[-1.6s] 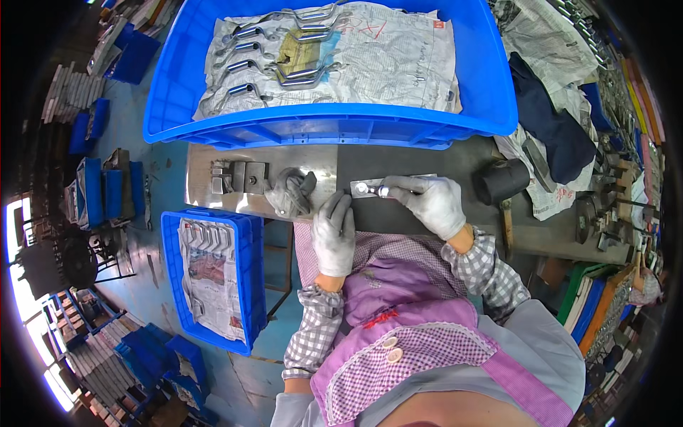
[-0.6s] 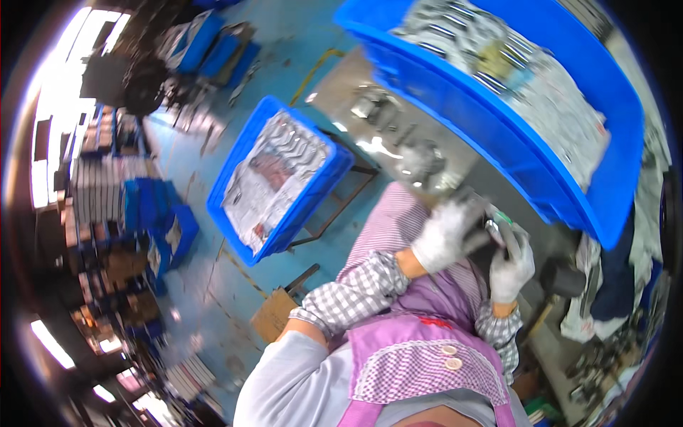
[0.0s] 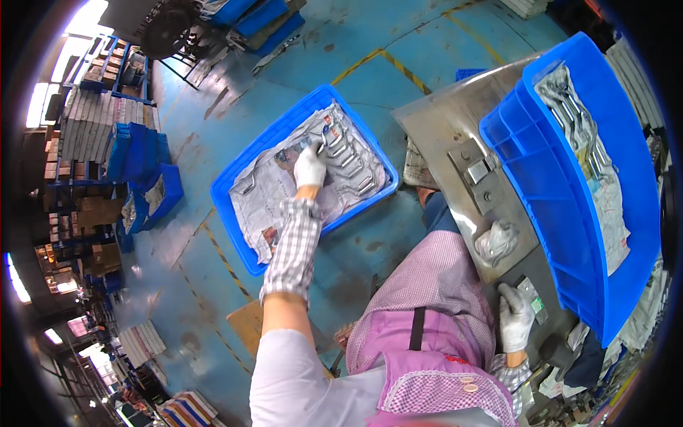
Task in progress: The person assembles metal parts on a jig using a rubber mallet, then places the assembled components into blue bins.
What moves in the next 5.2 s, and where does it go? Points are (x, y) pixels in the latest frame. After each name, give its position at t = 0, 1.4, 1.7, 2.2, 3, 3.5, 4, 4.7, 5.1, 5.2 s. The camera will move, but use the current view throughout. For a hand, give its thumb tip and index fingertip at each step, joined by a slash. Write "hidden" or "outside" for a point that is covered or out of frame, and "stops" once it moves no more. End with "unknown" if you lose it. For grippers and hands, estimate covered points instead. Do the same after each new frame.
chrome offset ring wrench: hidden (597, 176) (606, 164) (528, 297) (513, 293) (508, 312) (317, 215) hidden hidden hidden
chrome offset ring wrench: (576, 186) (576, 186) (576, 186) (576, 186) (576, 186) (576, 186) (576, 186) (576, 186) (596, 199) (600, 203)
left hand: (324, 152)/(321, 145) (352, 158)/(355, 149) (486, 297)/(506, 285) (494, 294)/(506, 284) (507, 298)/(523, 278) (502, 325)/(520, 295) (322, 222)/(321, 215) (340, 183)/(336, 172) (502, 266)/(511, 252) (523, 297)/(537, 281)
right hand: (505, 299)/(504, 288) (592, 187)/(599, 173) (607, 174)/(609, 165) (533, 316)/(534, 305) (529, 319)/(540, 313) (517, 320)/(523, 305) (519, 314)/(518, 302) (573, 182)/(574, 172) (583, 147)/(585, 150) (606, 158)/(607, 164)

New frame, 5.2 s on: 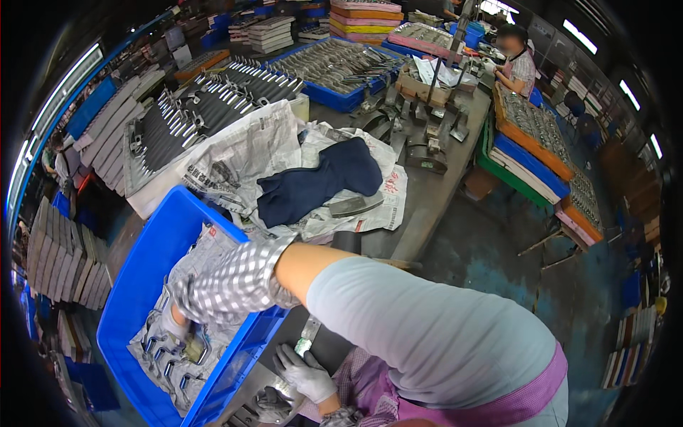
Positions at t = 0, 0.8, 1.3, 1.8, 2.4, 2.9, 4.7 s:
black rubber mallet: (350, 244) (350, 244) (350, 244) (350, 244) (319, 345) (330, 276) (330, 276)
chrome offset ring wrench: (192, 333) (289, 377) (296, 361) (297, 362) (292, 371) (294, 361) hidden
left hand: (302, 360)/(283, 355) (314, 395)/(299, 394) (314, 374)/(288, 377) (311, 375)/(286, 380) (322, 368)/(291, 377) (316, 367)/(286, 378) outside
right hand: (164, 324)/(167, 313) (303, 358)/(297, 357) (315, 331)/(305, 331) (327, 316)/(312, 305) (337, 357)/(327, 342) (313, 333)/(303, 330) (306, 341)/(294, 340)

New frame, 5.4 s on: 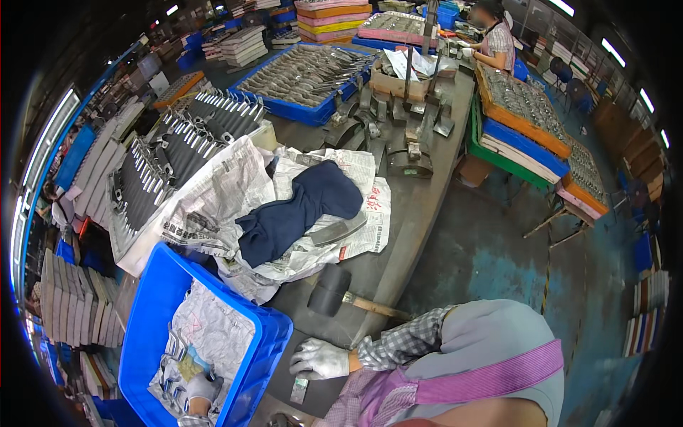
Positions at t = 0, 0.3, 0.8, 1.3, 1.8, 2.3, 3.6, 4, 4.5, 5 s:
black rubber mallet: (339, 294) (339, 294) (339, 294) (339, 294) (339, 294) (339, 294) (335, 287) (318, 359) (328, 290) (328, 290)
chrome offset ring wrench: (210, 378) (168, 386) (305, 415) (298, 385) (299, 381) (299, 388) (303, 376) (303, 381) (308, 371) (303, 371)
left hand: (221, 381)/(210, 384) (169, 400)/(169, 399) (298, 417)/(290, 413) (314, 396)/(291, 392) (320, 397)/(302, 393) (309, 406)/(293, 405) (319, 384)/(290, 392) (326, 379)/(297, 386) (321, 379)/(292, 387) (319, 377)/(291, 381)
right hand: (301, 379)/(295, 372) (303, 383)/(293, 377) (326, 419)/(304, 410) (301, 385)/(294, 375) (307, 369)/(300, 360) (300, 380)/(299, 375) (347, 300)/(336, 285) (340, 373)/(334, 361) (328, 348)/(310, 338) (315, 349)/(296, 347)

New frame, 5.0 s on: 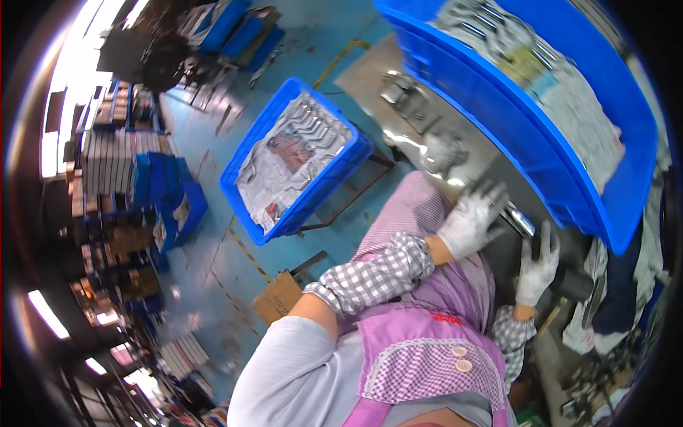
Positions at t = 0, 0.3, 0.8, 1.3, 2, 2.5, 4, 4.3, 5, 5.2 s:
chrome offset ring wrench: (518, 220) (443, 195) hidden hidden hidden hidden hidden hidden hidden hidden
left hand: (500, 229)/(505, 194) (422, 217)/(426, 192) (294, 178)/(291, 175) (391, 48)/(399, 31) (593, 103)/(601, 93) (590, 109)/(598, 100) (571, 108)/(575, 99) (567, 109)/(570, 98) (561, 116)/(562, 106) (557, 121)/(557, 109)
right hand: (531, 241)/(542, 224) (505, 228)/(505, 209) (523, 232)/(525, 219) (509, 227)/(530, 219) (510, 222)/(527, 214) (508, 216)/(523, 208) (515, 222)/(527, 214) stops

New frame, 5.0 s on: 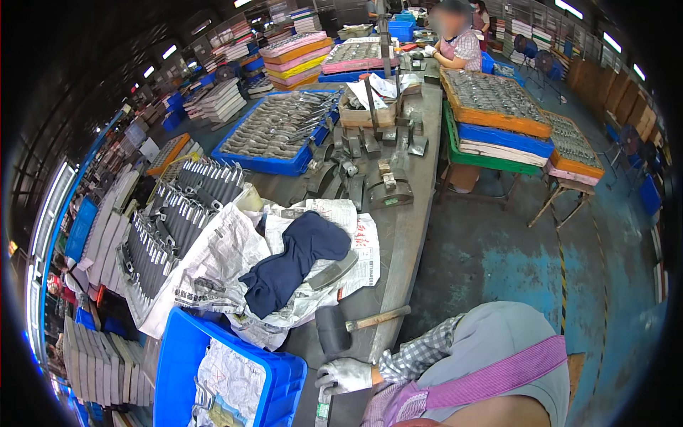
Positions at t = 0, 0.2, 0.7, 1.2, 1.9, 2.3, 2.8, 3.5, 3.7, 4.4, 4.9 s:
chrome offset ring wrench: hidden hidden hidden (325, 407) (328, 390) (331, 402) (328, 403) (327, 407) (325, 399) outside hidden
left hand: (236, 426)/(230, 418) outside/(234, 421) outside (318, 422)/(307, 417) (330, 412)/(311, 408) (347, 426)/(327, 426) (342, 415)/(318, 417) (341, 415)/(315, 423) (342, 409)/(321, 415) outside outside
right hand: (328, 394)/(319, 385) (327, 393)/(318, 385) (326, 392)/(321, 382) (319, 384)/(313, 377) (352, 384)/(333, 368) (335, 392)/(331, 391) (329, 389)/(323, 388) (341, 384)/(322, 381) (331, 385)/(315, 387) (347, 392)/(339, 398) (347, 349)/(335, 348)

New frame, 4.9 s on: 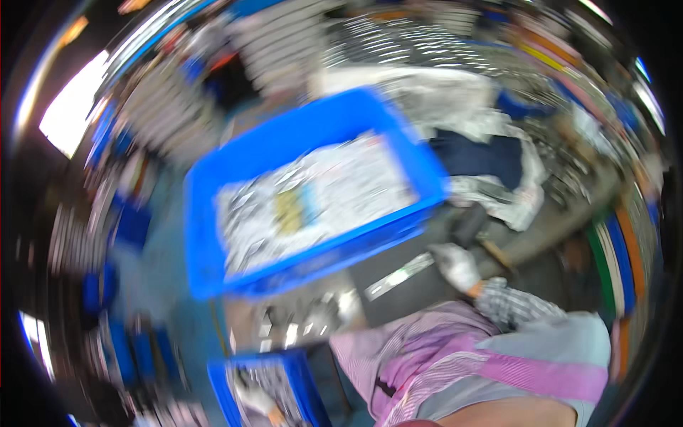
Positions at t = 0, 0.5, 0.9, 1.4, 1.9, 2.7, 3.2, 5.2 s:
chrome offset ring wrench: (264, 197) (261, 194) (276, 216) (303, 254) (343, 304) (391, 279) (386, 285) (374, 296)
left hand: (243, 374)/(234, 368) (269, 189)/(258, 181) (270, 186)/(259, 177) (225, 184)/(229, 175) (327, 305)/(327, 293) (363, 313)/(349, 297) (366, 303)/(350, 290) (362, 323)/(352, 312)
right hand: (439, 257)/(432, 248) (401, 277)/(394, 266) (399, 279)/(394, 268) (392, 277)/(386, 267) (391, 331)/(370, 306) (410, 274)/(399, 273) (404, 282)/(393, 278) (384, 289)/(379, 284)

